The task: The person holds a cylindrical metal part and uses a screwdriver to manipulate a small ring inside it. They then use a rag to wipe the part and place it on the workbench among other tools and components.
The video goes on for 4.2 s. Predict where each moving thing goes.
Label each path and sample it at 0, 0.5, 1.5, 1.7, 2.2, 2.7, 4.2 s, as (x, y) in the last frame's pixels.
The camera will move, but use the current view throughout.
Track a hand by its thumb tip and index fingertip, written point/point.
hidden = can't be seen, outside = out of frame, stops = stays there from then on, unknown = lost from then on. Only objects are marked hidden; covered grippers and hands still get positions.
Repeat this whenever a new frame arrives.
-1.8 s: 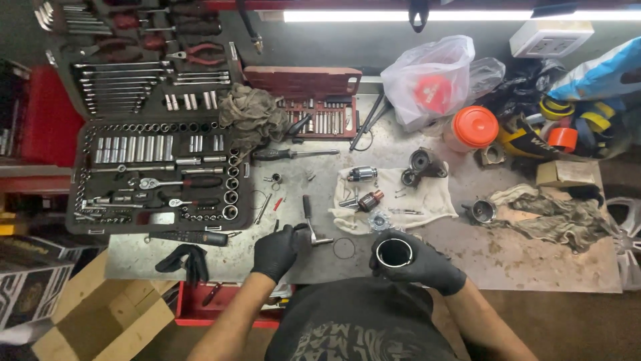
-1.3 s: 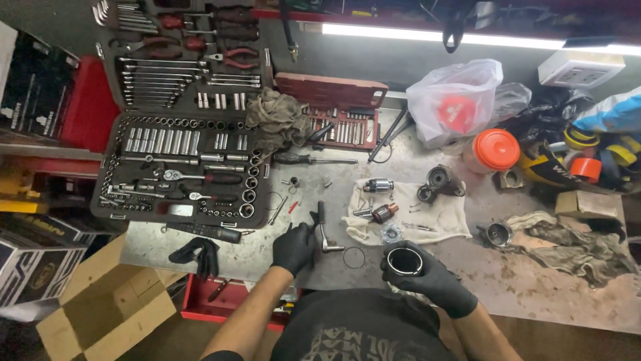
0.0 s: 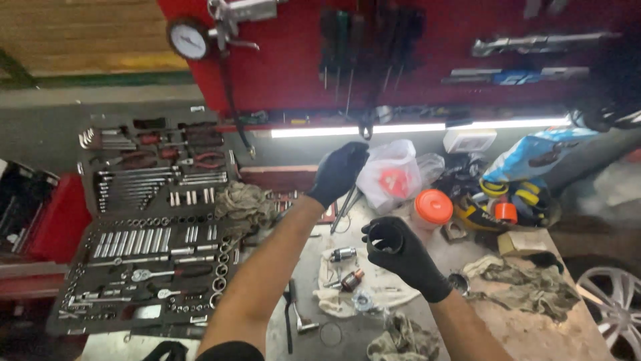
cylindrical metal housing: (384, 239) (370, 172) (363, 286) (354, 300) (364, 305) stops
red-handled screwdriver: (351, 70) (352, 72) (313, 354) (300, 346) (303, 323) (310, 305) (311, 312)
left hand: (366, 152)/(365, 142) (351, 109)/(349, 102) (317, 317)/(328, 289) (312, 342)/(316, 311) (302, 349)/(301, 338) (304, 321)/(300, 323) (294, 338)/(306, 326)
right hand: (364, 255)/(372, 224) (359, 178)/(365, 157) (349, 302)/(344, 279) (343, 321)/(339, 289) (349, 316)/(359, 295) (349, 312)/(358, 292) (348, 308)/(365, 294)

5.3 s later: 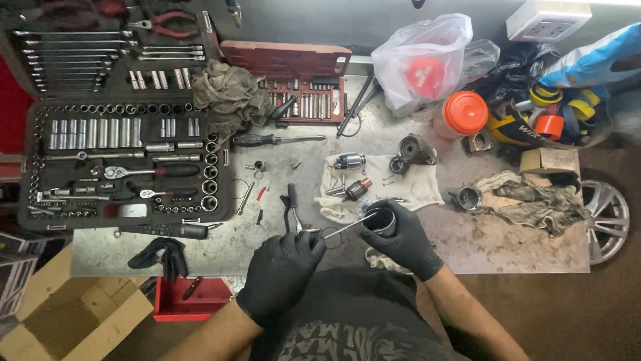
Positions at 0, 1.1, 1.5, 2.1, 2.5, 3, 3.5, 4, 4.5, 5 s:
cylindrical metal housing: (379, 221) (377, 226) (380, 231) (403, 250) (399, 249) (403, 257) (400, 254) (403, 248) (406, 257) (403, 256)
red-handled screwdriver: (325, 237) (320, 240) (322, 243) (336, 245) (326, 248) (335, 248) (333, 255) (333, 249) (335, 248) (339, 236)
left hand: (305, 246)/(314, 241) (296, 248)/(304, 245) (296, 254)/(306, 249) (304, 245)/(321, 242) (300, 256)/(307, 252) (303, 259)/(319, 249) (314, 270)/(315, 268) (303, 258)/(316, 252) (303, 252)/(314, 248) (302, 246)/(322, 233)
right hand: (358, 230)/(366, 213) (360, 241)/(361, 218) (364, 249)/(363, 225) (411, 264)/(375, 252) (411, 265)/(371, 254) (422, 276)/(373, 262) (395, 279)/(370, 255) (392, 273)/(372, 247) (398, 280)/(379, 255) (406, 283)/(373, 257)

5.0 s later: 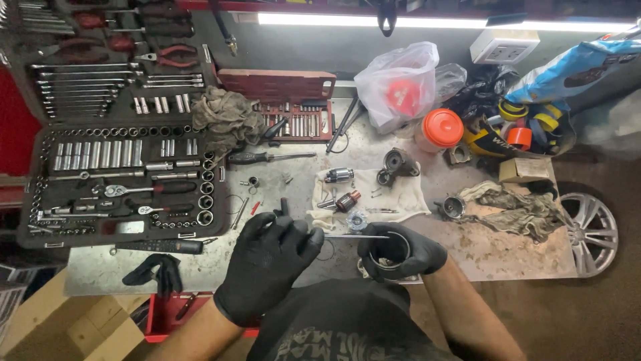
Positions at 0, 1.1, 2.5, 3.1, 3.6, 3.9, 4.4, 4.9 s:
cylindrical metal housing: (389, 252) (354, 258) (443, 244) (483, 244) (420, 226) (402, 225) (418, 196) (404, 191)
red-handled screwdriver: (329, 236) (286, 269) (394, 261) (412, 236) (373, 248) (333, 242) (370, 243) (367, 248)
left hand: (294, 247)/(313, 234) (254, 282)/(271, 269) (368, 272)/(382, 264) (384, 245)/(386, 254) (354, 255)/(364, 255) (320, 259)/(317, 248) (357, 296)/(367, 247) (361, 286)/(365, 244)
right hand: (392, 276)/(361, 255) (360, 287)/(329, 274) (442, 239)/(400, 235) (515, 249)/(446, 241) (445, 222)/(389, 228) (408, 266)/(376, 221) (400, 200)/(403, 174) (392, 199)/(392, 172)

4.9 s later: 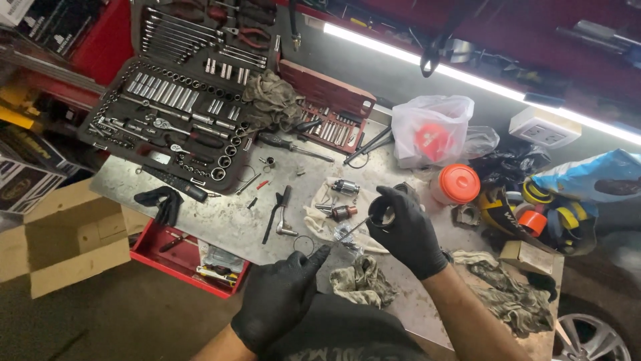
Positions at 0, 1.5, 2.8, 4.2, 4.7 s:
cylindrical metal housing: (383, 213) (373, 228) (387, 241) (395, 228) (398, 218)
left hand: (310, 277)/(329, 242) (296, 274)/(324, 243) (300, 261)/(329, 241) (306, 265)/(336, 235) (300, 272)/(326, 239)
right hand: (371, 217)/(378, 191) (358, 239)/(366, 214) (374, 259)/(366, 236) (374, 241)/(372, 219) (374, 232)/(384, 198)

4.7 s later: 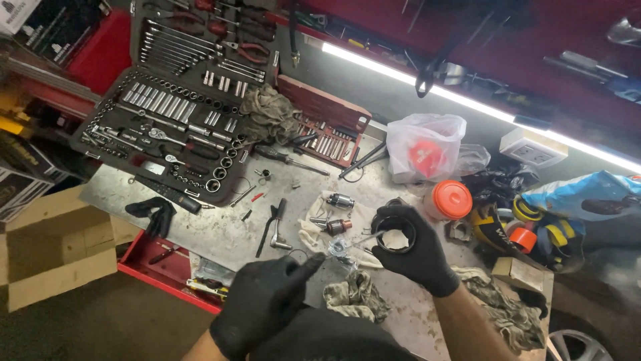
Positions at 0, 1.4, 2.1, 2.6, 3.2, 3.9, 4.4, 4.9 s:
red-handled screwdriver: (330, 256) (349, 263) (349, 264) (347, 250) (325, 254) (331, 261) (328, 266) (333, 272)
left hand: (296, 288)/(323, 255) (329, 293)/(349, 257) (329, 296)/(350, 258) (326, 287)/(346, 246) (293, 276)/(307, 261) (304, 282)/(319, 266) (312, 285)/(319, 272) (316, 297)/(324, 279)
right hand: (371, 248)/(381, 214) (367, 242)/(377, 215) (366, 243)/(383, 217) (367, 232)/(383, 209) (374, 238)/(389, 206) (365, 243)/(383, 212) (368, 240)/(386, 213) (372, 244)/(392, 215)

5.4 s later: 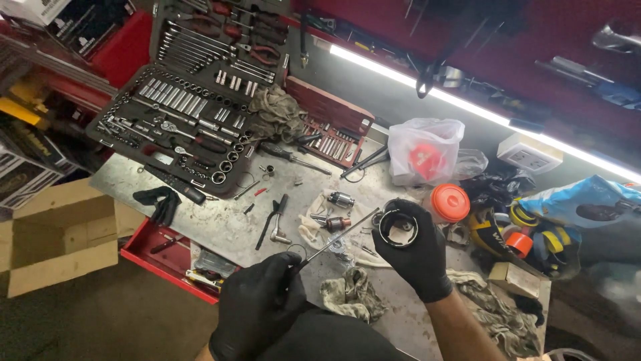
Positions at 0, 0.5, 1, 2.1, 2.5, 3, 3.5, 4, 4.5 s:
cylindrical metal housing: (398, 229) (364, 234) (315, 253) (314, 214) (296, 203) (287, 202) (278, 203) (282, 205) (291, 187)
red-handled screwdriver: (316, 256) (294, 260) (219, 337) (244, 230) (207, 210) (198, 187) (188, 183) (181, 192) (192, 202)
left hand: (293, 274)/(297, 260) (300, 308)/(303, 267) (195, 352)/(214, 341) (254, 241)/(245, 233) (224, 206)/(210, 211) (195, 187)/(201, 186) (184, 179)/(188, 183) (193, 184)/(189, 197) (186, 208)/(191, 204)
right hand: (376, 230)/(399, 204) (342, 246)/(350, 207) (297, 272)/(297, 234) (296, 221)/(302, 188) (279, 209)/(285, 177) (271, 209)/(277, 177) (265, 213)/(268, 178) (267, 214)/(271, 180) (271, 190)/(284, 161)

